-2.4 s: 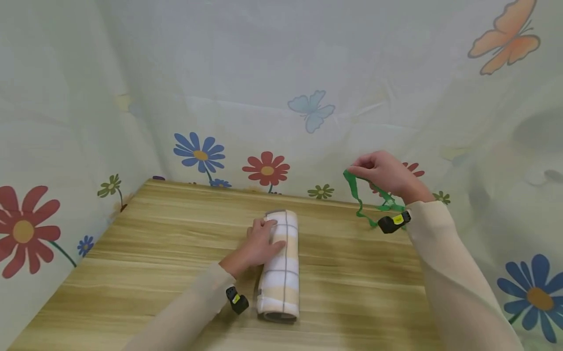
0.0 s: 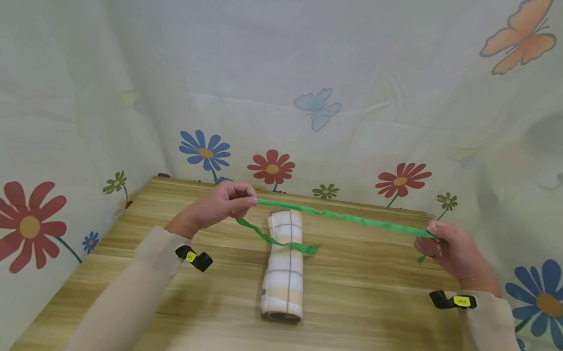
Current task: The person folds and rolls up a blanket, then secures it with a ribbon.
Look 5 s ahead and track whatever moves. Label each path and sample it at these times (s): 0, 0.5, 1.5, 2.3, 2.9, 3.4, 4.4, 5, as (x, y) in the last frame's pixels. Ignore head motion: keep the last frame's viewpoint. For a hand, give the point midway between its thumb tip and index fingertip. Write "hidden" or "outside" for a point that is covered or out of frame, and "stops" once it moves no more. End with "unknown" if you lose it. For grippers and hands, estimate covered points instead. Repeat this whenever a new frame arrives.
green ribbon: (295, 208) (284, 224) (304, 233) (320, 221) (322, 208) (323, 210) (337, 202) (329, 205)
left hand: (251, 204) (267, 215) (293, 235) (283, 222) (268, 211) (275, 217) (245, 207) (219, 201)
right hand: (421, 234) (362, 242) (302, 232) (334, 220) (343, 212) (339, 211) (366, 202) (368, 207)

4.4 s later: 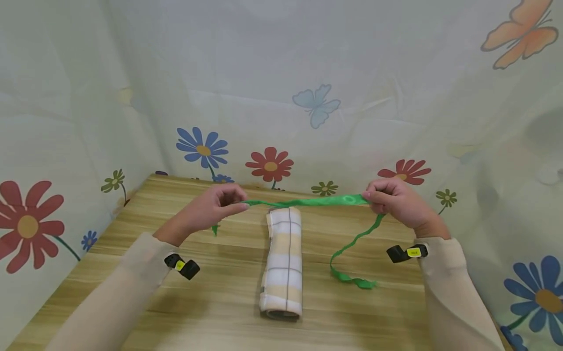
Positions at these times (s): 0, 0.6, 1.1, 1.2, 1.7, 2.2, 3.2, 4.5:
green ribbon: (334, 201) (327, 204) (324, 206) (325, 207) (318, 216) (324, 204) (315, 193) (267, 206)
left hand: (243, 206) (216, 200) (229, 209) (227, 212) (278, 221) (289, 220) (229, 192) (186, 191)
right hand: (364, 200) (366, 205) (363, 203) (362, 203) (333, 200) (345, 194) (374, 193) (359, 213)

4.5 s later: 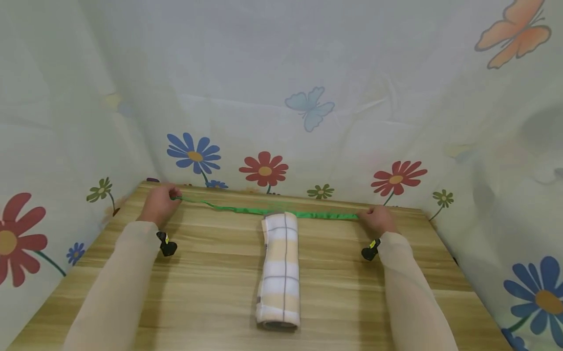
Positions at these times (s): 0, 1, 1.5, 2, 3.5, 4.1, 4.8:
rolled plaid blanket: (281, 270) (281, 270) (281, 270) (281, 270) (281, 270) (284, 270) (287, 227)
green ribbon: (262, 212) (258, 217) (258, 216) (259, 215) (252, 221) stops
left hand: (178, 198) (156, 207) (149, 206) (148, 203) (260, 249) (270, 254) (272, 220)
right hand: (356, 216) (374, 226) (379, 230) (382, 225) (295, 249) (288, 255) (292, 219)

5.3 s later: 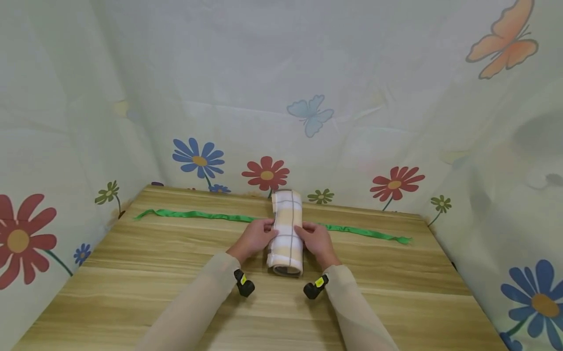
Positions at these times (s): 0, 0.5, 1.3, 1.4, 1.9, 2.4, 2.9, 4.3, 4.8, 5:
rolled plaid blanket: (287, 232) (287, 232) (287, 232) (287, 232) (287, 232) (286, 244) (290, 271) stops
green ribbon: (249, 219) (269, 221) (272, 224) (271, 225) (269, 226) (268, 240) (271, 266) (270, 257) stops
left hand: (272, 223) (263, 218) (261, 222) (262, 221) (269, 224) (270, 237) (272, 260) (223, 259) (211, 256) (216, 254)
right hand: (292, 223) (299, 219) (298, 224) (297, 221) (293, 224) (294, 238) (298, 261) (347, 270) (354, 270) (354, 269)

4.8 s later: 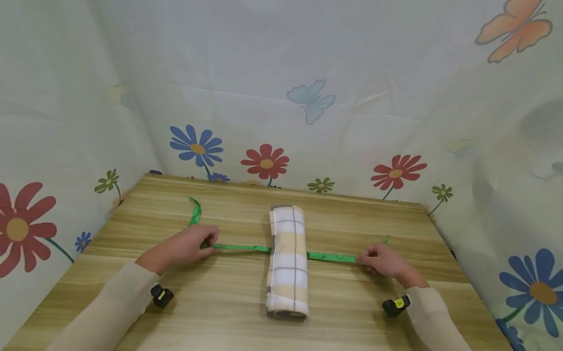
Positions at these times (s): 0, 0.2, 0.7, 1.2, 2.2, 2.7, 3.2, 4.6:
left hand: (211, 245) (215, 244) (201, 237) (182, 232) (153, 233) (145, 230) (143, 228) (148, 229)
right hand: (353, 259) (352, 258) (360, 258) (376, 257) (399, 255) (402, 253) (405, 251) (402, 242)

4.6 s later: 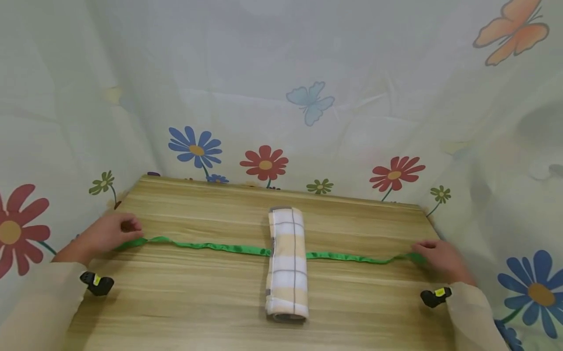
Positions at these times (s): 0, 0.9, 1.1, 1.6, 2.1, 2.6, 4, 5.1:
left hand: (146, 231) (236, 242) (248, 245) (252, 248) (245, 244) (227, 238) (208, 228) (212, 235)
right hand: (400, 243) (367, 228) (325, 244) (321, 251) (344, 249) (375, 243) (287, 198) (391, 241)

